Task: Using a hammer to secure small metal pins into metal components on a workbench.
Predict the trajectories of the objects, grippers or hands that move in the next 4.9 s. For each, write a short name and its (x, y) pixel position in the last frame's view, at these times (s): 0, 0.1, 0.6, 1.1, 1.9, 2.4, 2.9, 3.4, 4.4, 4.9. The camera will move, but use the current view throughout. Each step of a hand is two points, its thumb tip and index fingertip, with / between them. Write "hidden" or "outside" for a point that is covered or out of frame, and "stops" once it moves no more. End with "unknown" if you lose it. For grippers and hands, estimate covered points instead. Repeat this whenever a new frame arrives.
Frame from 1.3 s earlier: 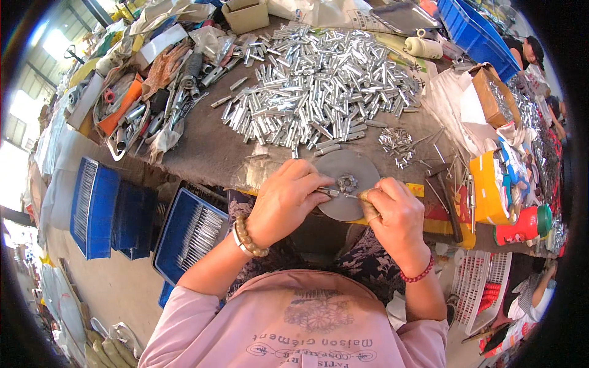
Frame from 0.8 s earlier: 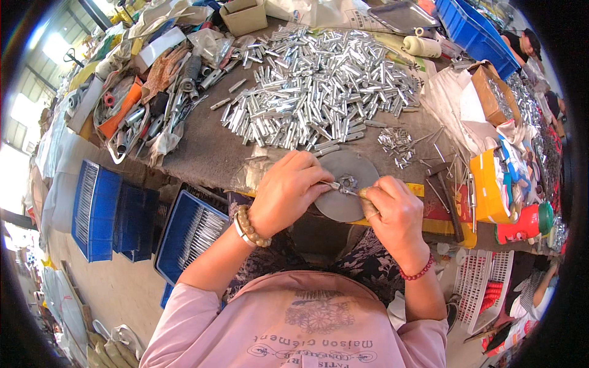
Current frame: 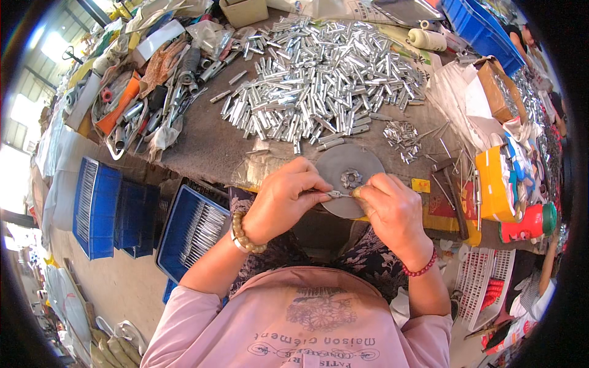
hammer with dark handle: (454, 195) (454, 195) (454, 195) (454, 195) (454, 195) (454, 195) (457, 182) (361, 201) (434, 210) (376, 206)
right hand: (363, 200)/(362, 196) (364, 200)/(360, 197) (437, 199)/(438, 191) (419, 199)/(419, 189) (356, 194)/(357, 186) (344, 199)/(345, 185) (457, 195)/(462, 174) (376, 219)/(368, 197) (409, 234)/(418, 208) (391, 240)/(388, 207)

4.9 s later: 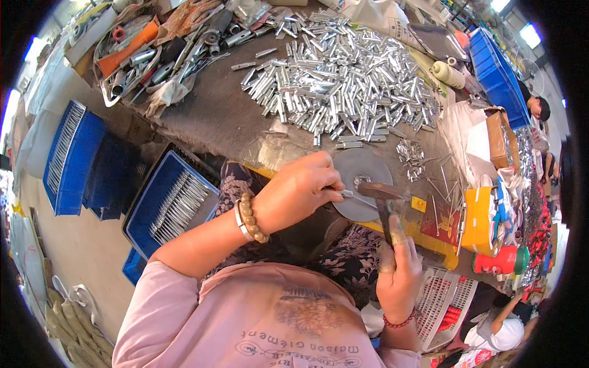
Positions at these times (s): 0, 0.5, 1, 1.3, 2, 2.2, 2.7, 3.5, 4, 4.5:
hammer with dark handle: (384, 213) (385, 219) (370, 216) (393, 196) (398, 190) stops
metal sleeve with thin rod: (354, 197) (357, 197) (348, 192) (355, 195) (343, 202) (338, 206) (237, 185) hidden hidden hidden
left hand: (336, 197)/(336, 188) (337, 197)/(336, 188) (336, 199)/(335, 190) (331, 197)/(340, 190) (326, 200)/(338, 181) (323, 212)/(321, 170) (237, 189)/(223, 167) (169, 213)/(162, 211) (246, 127)/(237, 103) (274, 116)/(269, 96)
right hand: (386, 248)/(393, 216) (387, 249)/(401, 220) (374, 251)/(374, 219) (395, 225)/(396, 196) (343, 245)/(349, 232) (330, 252)/(331, 240) (355, 226)/(360, 203) (382, 211)/(385, 194) (358, 233)/(357, 216) (431, 221)/(436, 210)

